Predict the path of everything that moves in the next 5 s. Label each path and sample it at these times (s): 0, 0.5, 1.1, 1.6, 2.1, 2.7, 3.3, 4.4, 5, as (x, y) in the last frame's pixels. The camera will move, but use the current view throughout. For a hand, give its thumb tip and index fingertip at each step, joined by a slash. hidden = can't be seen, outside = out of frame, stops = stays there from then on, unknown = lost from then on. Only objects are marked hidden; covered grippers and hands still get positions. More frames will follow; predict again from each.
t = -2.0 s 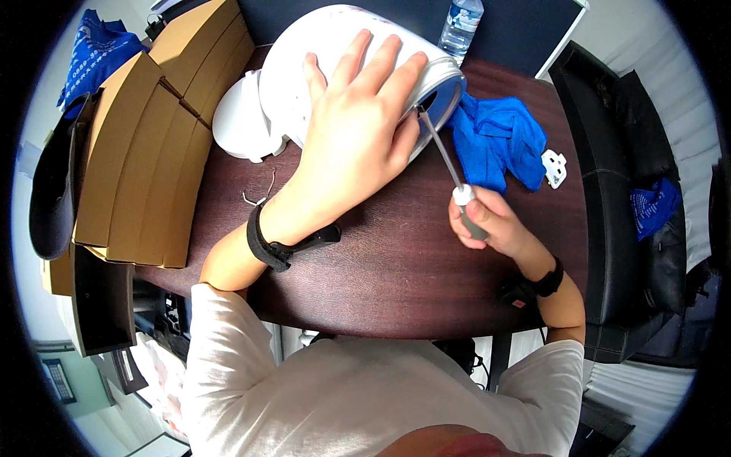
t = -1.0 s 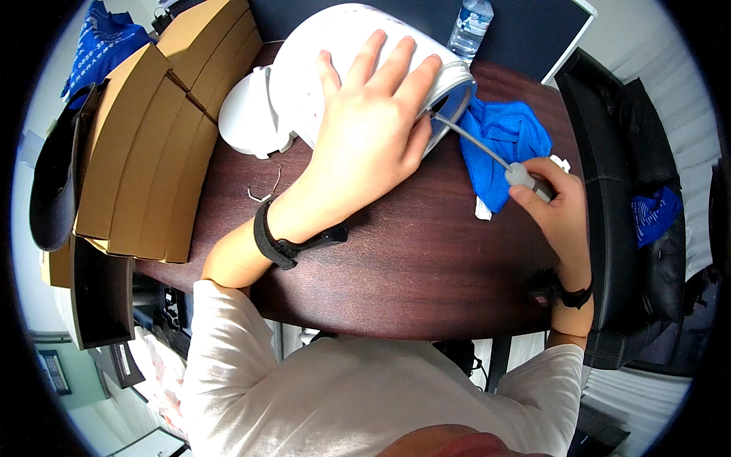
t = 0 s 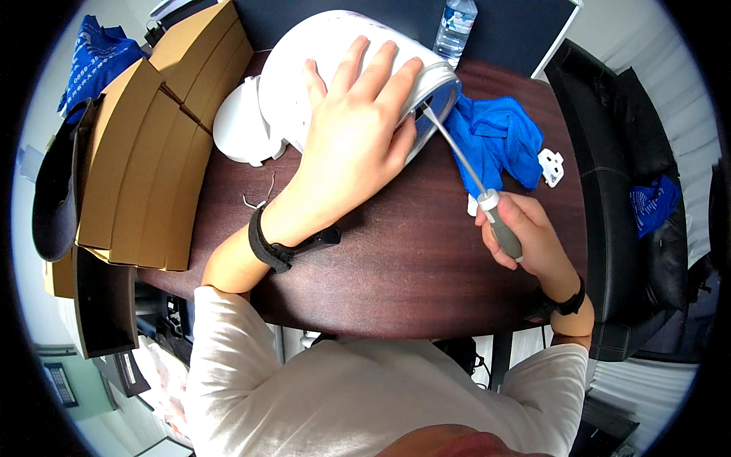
screwdriver with gray and white handle: (480, 186) (477, 195) (484, 189) (489, 165) (509, 145) (481, 183) (478, 192) stops
right hand: (501, 195)/(478, 223) (498, 200)/(473, 232) (494, 201)/(484, 225) (495, 184)/(500, 175) (516, 165)/(533, 142) (494, 196)/(476, 214) (493, 201)/(474, 224) (493, 203)/(471, 230) (497, 201)/(472, 231)

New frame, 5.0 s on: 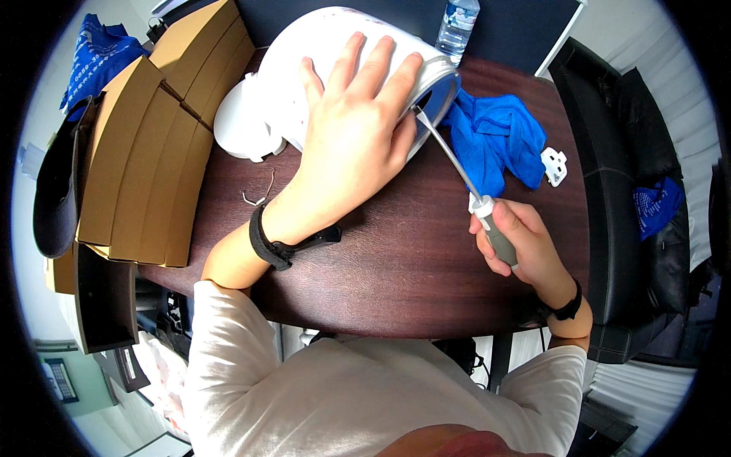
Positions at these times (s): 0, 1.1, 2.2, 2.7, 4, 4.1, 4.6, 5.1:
screwdriver with gray and white handle: (475, 193) (500, 161) (479, 188) (508, 146) (427, 94) (427, 94) (434, 89) (436, 90)
right hand: (498, 200)/(472, 231) (505, 182)/(502, 184) (495, 196)/(477, 222) (515, 168)/(530, 145) (412, 116)/(428, 106) stops

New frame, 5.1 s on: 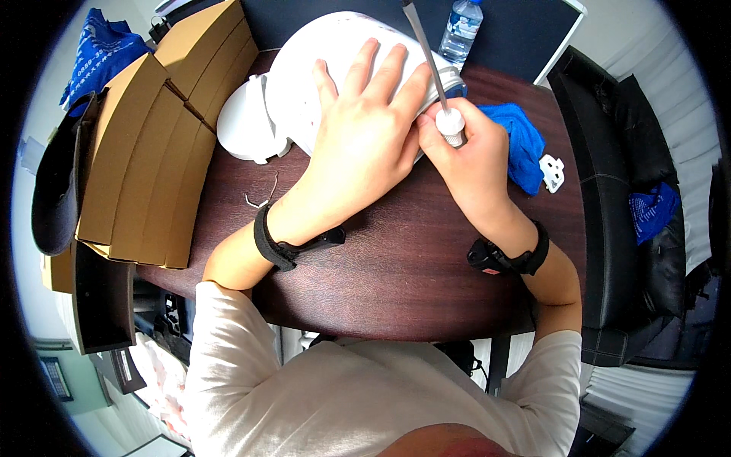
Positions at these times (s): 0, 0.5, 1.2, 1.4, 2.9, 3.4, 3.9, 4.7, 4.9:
screwdriver with gray and white handle: (442, 98) (446, 100) (452, 105) (466, 112) (546, 181) (502, 189) (484, 206) (481, 195) (479, 197)
white rice cooker with metal plate: (361, 94) (359, 94) (357, 95) (364, 94) (375, 112) (361, 126) (366, 126) (371, 122) (370, 121)
left hand: (404, 118)/(428, 65) (404, 121)/(428, 65) (411, 120)/(425, 68) (411, 119)/(430, 66) (362, 125)/(362, 75) (338, 168)/(337, 112) (386, 139)/(369, 80) (396, 132)/(417, 80) unknown
right hand: (416, 121)/(431, 112) (418, 120)/(433, 108) (411, 125)/(422, 119) (426, 128)/(437, 123) (536, 193)/(530, 189) (499, 210)/(491, 198) (487, 240)/(481, 210) (482, 225)/(482, 193) (480, 229)/(480, 196)

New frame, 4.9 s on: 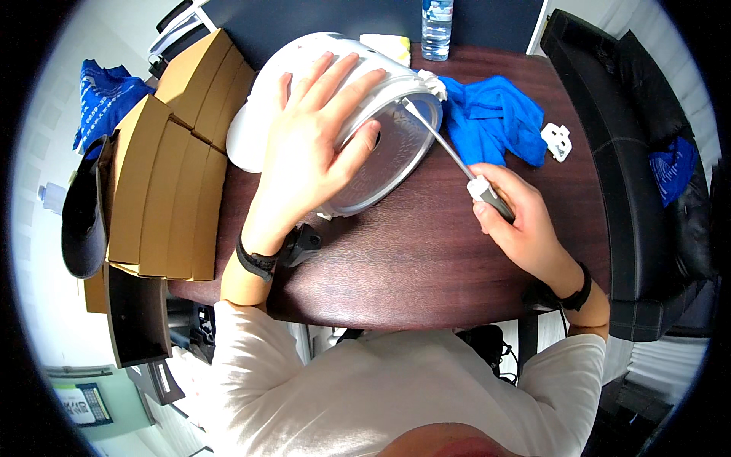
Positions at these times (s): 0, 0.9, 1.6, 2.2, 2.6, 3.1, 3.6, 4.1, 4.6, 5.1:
screwdriver with gray and white handle: (469, 175) (475, 166) (488, 140) (504, 92) (510, 119) (477, 152) (480, 148) (501, 127) (480, 147) (481, 148)
right hand: (476, 207)/(471, 174) (481, 197)/(491, 169) (504, 161)/(502, 134) (537, 107)/(526, 82) (527, 141)/(515, 138) (498, 165)/(485, 184) (499, 168)/(493, 168) (515, 153)/(511, 131) (498, 164)/(486, 173) (498, 167)/(486, 171)

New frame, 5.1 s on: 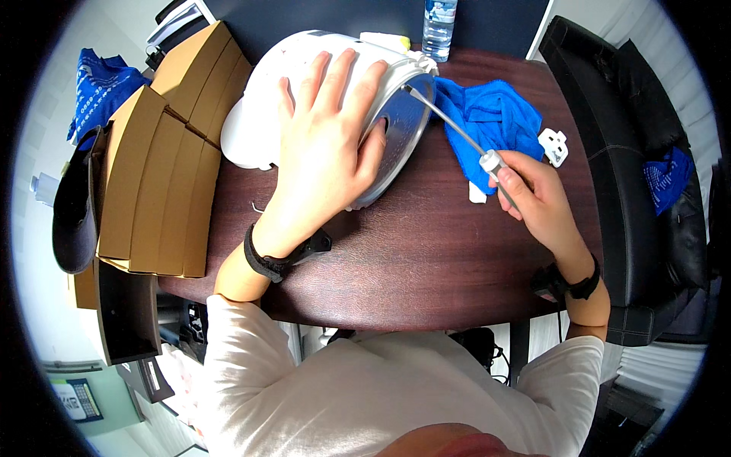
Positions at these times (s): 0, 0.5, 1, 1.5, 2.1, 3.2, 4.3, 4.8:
screwdriver with gray and white handle: (481, 151) (503, 113) (486, 139) (484, 146) (497, 116) (432, 61) (474, 166) (475, 165)
right hand: (498, 171)/(485, 174) (527, 130)/(525, 101) (500, 161)/(495, 147) (496, 166)/(490, 156) (515, 136)/(515, 106) (408, 89)/(410, 88) (481, 181)/(467, 192) (486, 178)/(468, 194)

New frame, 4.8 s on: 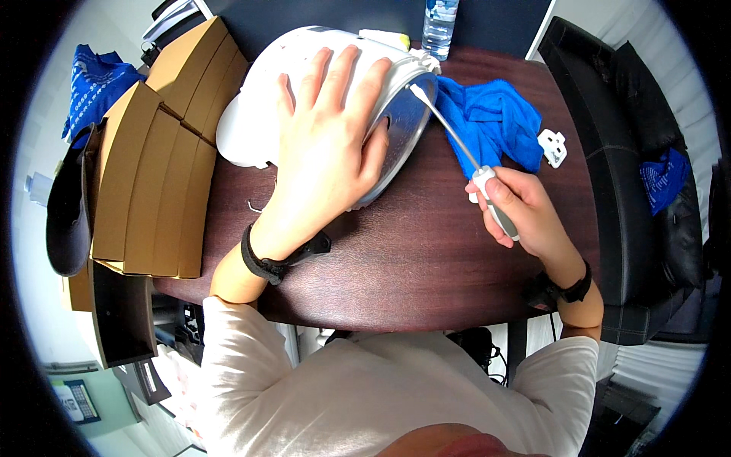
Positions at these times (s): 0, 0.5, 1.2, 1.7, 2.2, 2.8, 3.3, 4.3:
screwdriver with gray and white handle: (476, 166) (478, 168) (488, 145) (508, 126) (477, 162) (504, 107) (434, 61) (423, 75)
right hand: (488, 179)/(469, 195) (483, 186)/(479, 183) (493, 169)/(496, 154) (507, 152)/(501, 140) (481, 180)/(464, 187) (517, 124)/(518, 99) (403, 87)/(406, 92) (404, 95)/(415, 84)

